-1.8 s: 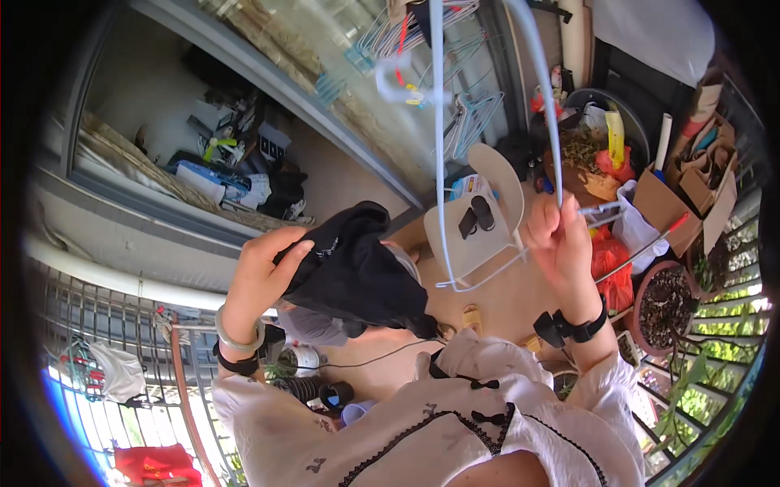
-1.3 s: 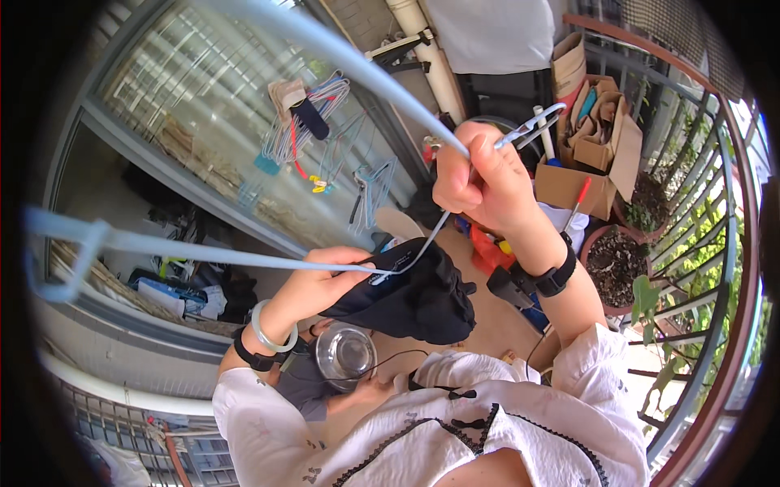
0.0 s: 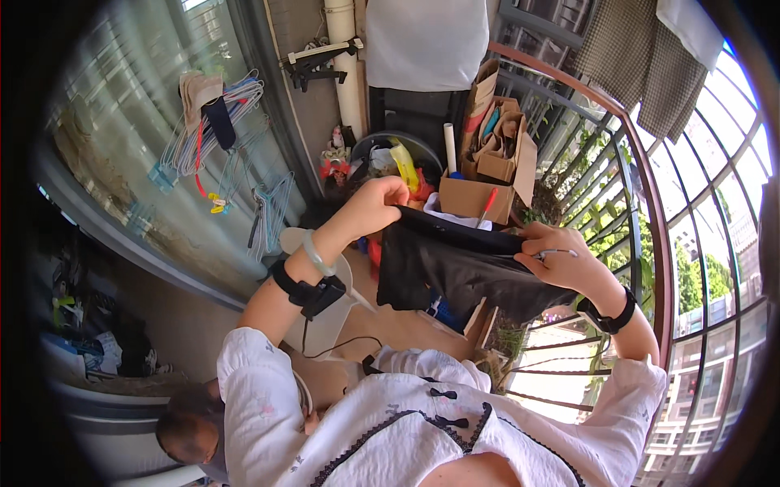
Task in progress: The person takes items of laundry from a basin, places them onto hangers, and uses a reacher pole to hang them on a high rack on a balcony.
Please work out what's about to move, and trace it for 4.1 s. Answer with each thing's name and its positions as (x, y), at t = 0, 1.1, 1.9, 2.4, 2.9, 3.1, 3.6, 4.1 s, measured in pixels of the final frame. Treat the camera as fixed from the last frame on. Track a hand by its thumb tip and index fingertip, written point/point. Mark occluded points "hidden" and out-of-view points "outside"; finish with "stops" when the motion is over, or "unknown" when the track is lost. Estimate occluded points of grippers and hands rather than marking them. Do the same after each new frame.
black T-shirt: (463, 268) (478, 258) (504, 240) (537, 208) (523, 248) (483, 283) (427, 308) (393, 306)
light blue clothes hanger: (546, 254) (512, 202) (443, 130) (467, 72) (416, 191) (403, 301) (392, 355) (399, 352)
left hand: (397, 217)/(400, 208) (434, 211)/(443, 188) (425, 138)/(412, 143) (443, 85)/(433, 93) (417, 211)/(392, 227) (417, 304)/(386, 315) (380, 360)/(368, 362) (387, 365)/(375, 366)
right hand: (525, 256)/(535, 256) (509, 205)/(506, 211) (591, 265)/(591, 260) (637, 237)/(639, 229) (583, 242)/(583, 235) (544, 270)/(542, 255) (483, 274)/(481, 266) (493, 234)/(491, 225)

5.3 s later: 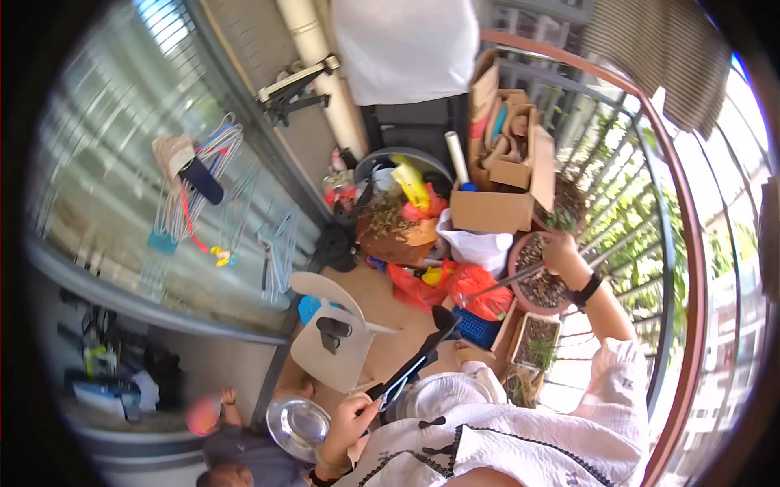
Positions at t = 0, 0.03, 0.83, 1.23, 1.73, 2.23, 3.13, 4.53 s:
black T-shirt: (414, 359) (415, 362) (430, 286) (473, 195) (525, 137) hidden hidden hidden
light blue clothes hanger: (396, 387) (395, 388) (388, 125) outside outside hidden hidden hidden
reacher pole with red handle: (518, 275) (518, 276) (535, 270) (540, 211) (540, 159) hidden hidden hidden
left hand: (379, 403)/(369, 411) (378, 402)/(368, 409) (358, 147)/(330, 194) outside unknown
right hand: (550, 268)/(550, 263) (560, 269)/(559, 264) (507, 434)/(504, 440) (514, 402)/(506, 403) (515, 350)/(507, 348) (738, 194)/(708, 177) unknown

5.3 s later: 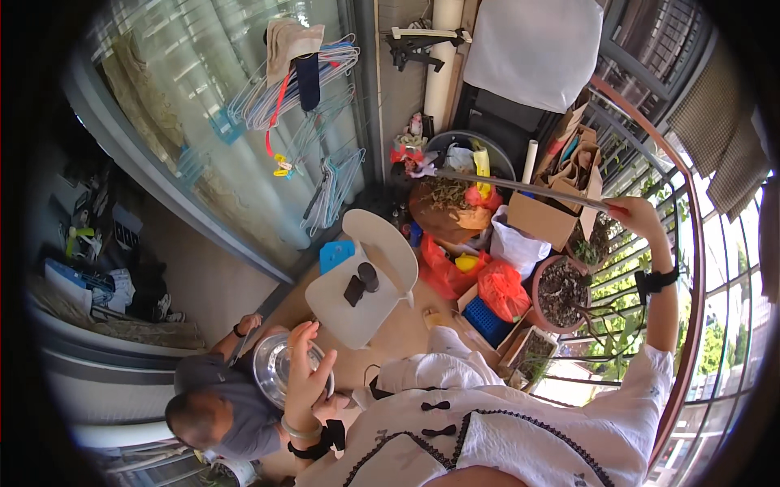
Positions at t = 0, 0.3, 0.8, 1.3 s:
reacher pole with red handle: (524, 187) (476, 173) (439, 150) (497, 173)
left hand: (334, 356)/(318, 327) (342, 334)/(323, 308) (363, 320)/(339, 303) (360, 269)/(340, 247)
right hand: (612, 212)/(607, 200) (529, 168)/(525, 163) (485, 141)/(486, 141) (524, 245)/(527, 248)

